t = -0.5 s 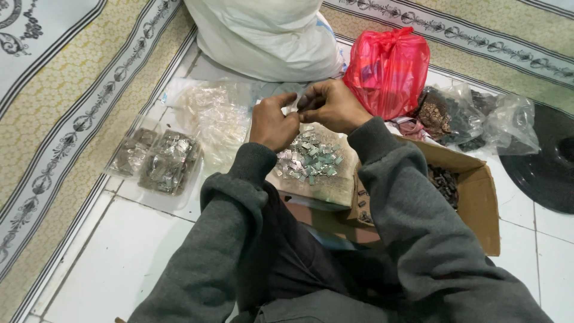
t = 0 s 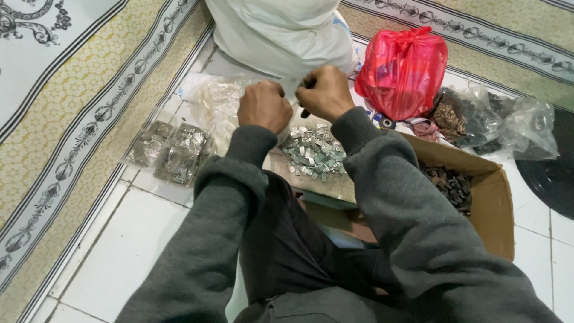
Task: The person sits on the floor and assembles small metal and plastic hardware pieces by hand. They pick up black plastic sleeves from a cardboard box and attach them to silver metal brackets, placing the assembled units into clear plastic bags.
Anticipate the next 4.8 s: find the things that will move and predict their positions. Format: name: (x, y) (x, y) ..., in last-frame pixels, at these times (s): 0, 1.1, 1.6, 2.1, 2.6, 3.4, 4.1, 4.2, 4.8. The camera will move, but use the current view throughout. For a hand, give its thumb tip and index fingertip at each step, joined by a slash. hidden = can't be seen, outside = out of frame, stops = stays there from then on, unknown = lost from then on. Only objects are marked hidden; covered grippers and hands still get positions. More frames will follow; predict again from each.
small clear plastic bag: (290, 97) (307, 95) (315, 99) (317, 103) (320, 105) (317, 110) (318, 111) (318, 111) (322, 112)
handful of silver metal brackets: hidden (320, 142) (337, 139) (341, 137) (352, 136) (337, 95) (331, 99) (328, 100) hidden
left hand: (279, 105)/(283, 100) (296, 102)/(300, 88) (305, 108)/(311, 91) (307, 110)/(313, 94) (311, 112)/(317, 94) (317, 118)/(318, 95) (318, 121)/(317, 95) (319, 122)/(317, 95) (322, 113)/(316, 97)
right hand: (300, 91)/(301, 93) (310, 143)/(314, 139) (340, 121)/(336, 134) (349, 119)/(345, 130) (355, 116)/(353, 129) (340, 70)/(343, 80) (338, 90)/(331, 76) (338, 89)/(330, 77) (402, 90)/(357, 94)

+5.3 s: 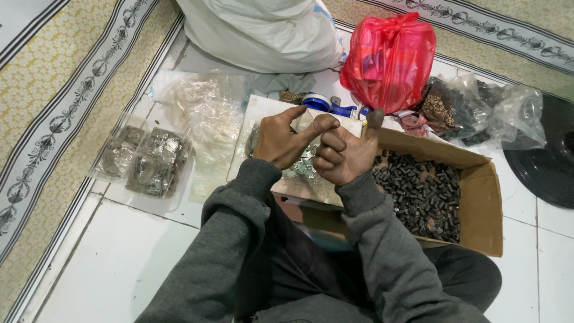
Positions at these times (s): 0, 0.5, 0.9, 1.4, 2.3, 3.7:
handful of silver metal brackets: hidden hidden (309, 152) (303, 146) (333, 131) (324, 111)
left hand: (328, 116)/(305, 107) (315, 113)/(299, 107) (280, 122)/(288, 102) (279, 122)/(287, 100) (288, 127)/(295, 104) (303, 132)/(304, 107)
right hand: (381, 111)/(340, 124) (377, 111)/(342, 121) (315, 150)/(328, 134) (288, 154)/(301, 135) (339, 111)/(332, 124) (342, 81)/(325, 102)

